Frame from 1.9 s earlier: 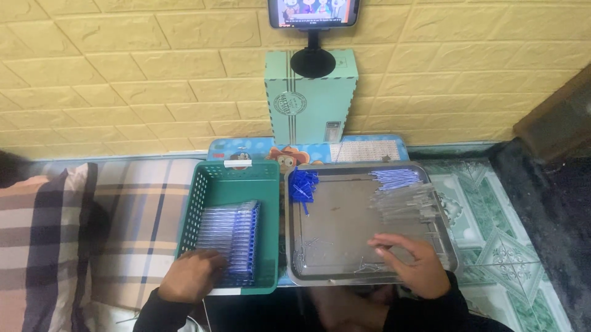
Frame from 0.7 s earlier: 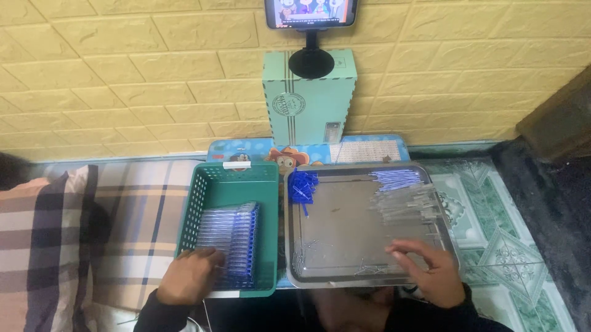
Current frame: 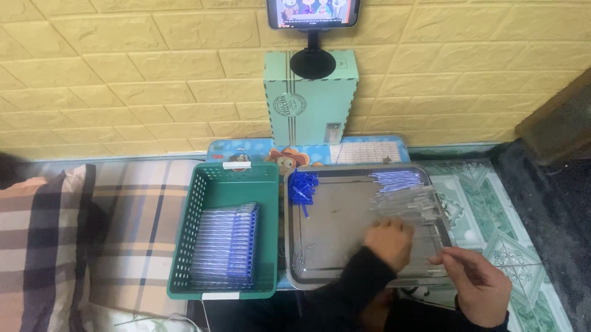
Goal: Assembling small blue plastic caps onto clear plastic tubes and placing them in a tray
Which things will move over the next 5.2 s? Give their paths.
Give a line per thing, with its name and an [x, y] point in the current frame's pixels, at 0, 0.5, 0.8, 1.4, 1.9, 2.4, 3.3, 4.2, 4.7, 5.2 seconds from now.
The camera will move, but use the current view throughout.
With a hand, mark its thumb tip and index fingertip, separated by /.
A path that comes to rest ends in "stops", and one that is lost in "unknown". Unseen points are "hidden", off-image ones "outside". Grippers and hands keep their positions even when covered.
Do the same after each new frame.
clear plastic pen barrel: hidden hidden [388, 213] [304, 241] [303, 242] [304, 246] [306, 253] [305, 253] stops
small metal spring: hidden hidden hidden hidden hidden [355, 266] [343, 243] [323, 246] hidden hidden
left hand: [403, 246]/[403, 231] [414, 237]/[411, 233] [405, 241]/[404, 229] [307, 250]/[313, 236] [310, 249]/[313, 239] [310, 253]/[312, 242] [311, 259]/[313, 249] stops
right hand: [447, 262]/[446, 253] [447, 265]/[446, 256] [442, 263]/[441, 252] [368, 262]/[364, 252] [370, 269]/[362, 265] [364, 267]/[360, 265] [350, 253]/[351, 242] [334, 255]/[333, 243] [332, 255]/[324, 243] [354, 244]/[342, 218]

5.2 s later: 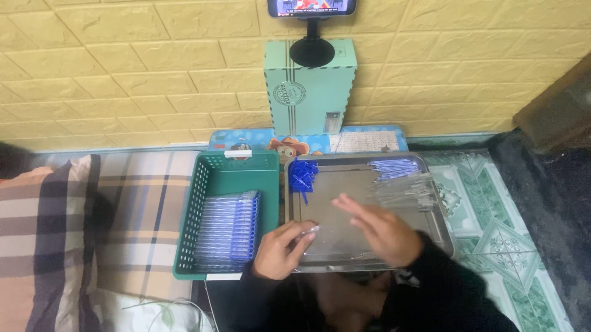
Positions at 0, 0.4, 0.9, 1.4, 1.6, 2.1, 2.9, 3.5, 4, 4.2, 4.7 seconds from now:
thin blue ink refill: hidden hidden hidden hidden hidden hidden [359, 184] [337, 218] [335, 221] [332, 221] hidden
right hand: [355, 224]/[343, 200] [408, 161]/[405, 148] [405, 156]/[403, 154] [406, 164]/[401, 161] [403, 162]/[400, 161] [403, 166]/[401, 164] [378, 189]/[375, 186] [361, 217]/[356, 215] [354, 221]/[348, 219] [347, 223]/[336, 215] [347, 210]/[333, 199]

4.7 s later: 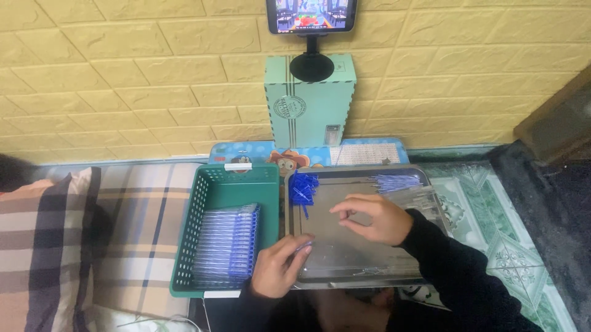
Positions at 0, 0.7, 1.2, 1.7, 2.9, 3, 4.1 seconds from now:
blue plastic pen cap: hidden hidden hidden hidden [325, 199] [327, 209] [324, 229]
right hand: [345, 223]/[332, 212] [338, 192]/[326, 181] [311, 184]/[315, 178] [307, 184]/[314, 185] [321, 207]/[322, 204] [325, 218]/[323, 214] [322, 238]/[316, 231]

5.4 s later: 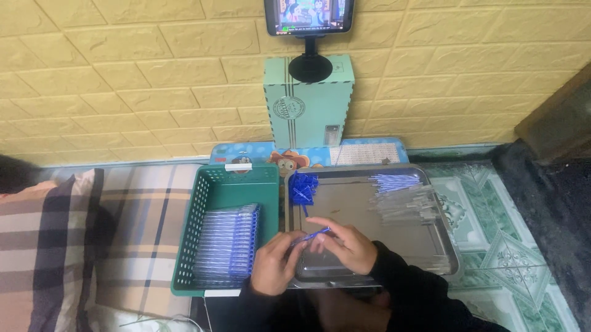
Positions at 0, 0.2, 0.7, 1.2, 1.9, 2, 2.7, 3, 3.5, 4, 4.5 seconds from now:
clear plastic pen barrel: [295, 243] [296, 242] [297, 244] [297, 246] [300, 242] [301, 242] [295, 257] [252, 245] [226, 252] [227, 271] hidden
blue plastic pen cap: [318, 233] [317, 234] [313, 238] [311, 240] [311, 238] [313, 239] [310, 252] [269, 240] [240, 250] [241, 271] hidden
left hand: [302, 248]/[303, 238] [302, 248]/[303, 238] [304, 250]/[306, 237] [303, 251]/[305, 236] [301, 251]/[302, 237] [298, 252]/[300, 237] [291, 270]/[292, 250] [242, 267]/[246, 242] [219, 262]/[220, 250] [221, 280]/[224, 275] [221, 277]/[222, 280]
right hand: [321, 240]/[307, 220] [322, 237]/[307, 218] [317, 243]/[303, 223] [314, 246]/[300, 225] [324, 241]/[308, 221] [327, 240]/[310, 221] [323, 252]/[307, 233] [337, 256]/[324, 228] [382, 245]/[367, 226] [391, 248]/[378, 231] [396, 249]/[380, 237]

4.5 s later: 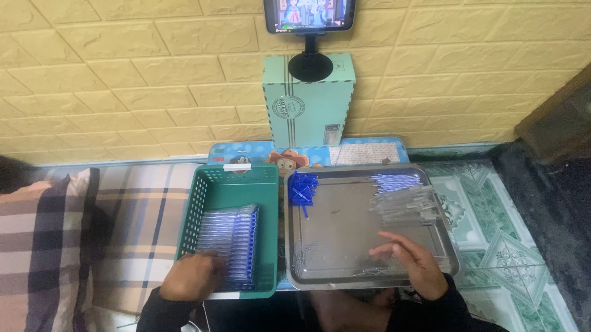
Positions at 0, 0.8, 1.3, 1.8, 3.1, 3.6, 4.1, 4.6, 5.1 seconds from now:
left hand: [219, 275]/[220, 279] [219, 277]/[220, 276] [219, 275]/[224, 274] [218, 279]/[217, 282] [239, 275]/[247, 274] [237, 274]/[242, 273] [239, 287]/[251, 282] [242, 277]/[253, 282] [243, 283]/[256, 285]
right hand: [395, 248]/[379, 235] [396, 250]/[380, 242] [396, 251]/[381, 245] [400, 254]/[385, 248] [403, 253]/[389, 248] [409, 256]/[395, 250] stops

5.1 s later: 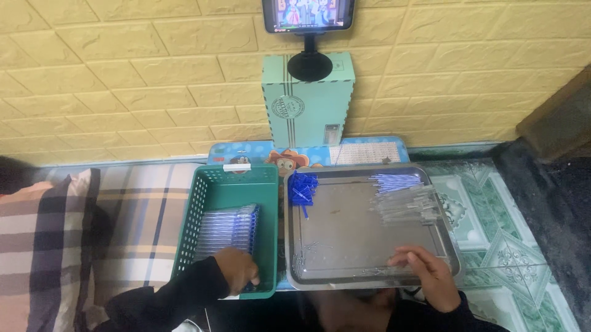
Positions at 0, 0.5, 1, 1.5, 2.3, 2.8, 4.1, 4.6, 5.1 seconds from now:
left hand: [243, 283]/[256, 285] [238, 283]/[245, 284] [212, 248]/[226, 235] [240, 206]/[247, 200] [238, 209]/[249, 205] [241, 211]/[249, 207] [232, 212]/[241, 203] [243, 212]/[253, 201] [384, 272]/[395, 258]
right hand: [410, 256]/[396, 251] [413, 255]/[399, 250] [415, 253]/[401, 249] [414, 256]/[399, 251] [414, 258]/[400, 253] [414, 259]/[400, 255] [417, 258]/[402, 254] [422, 258]/[408, 253] [450, 263]/[435, 254]

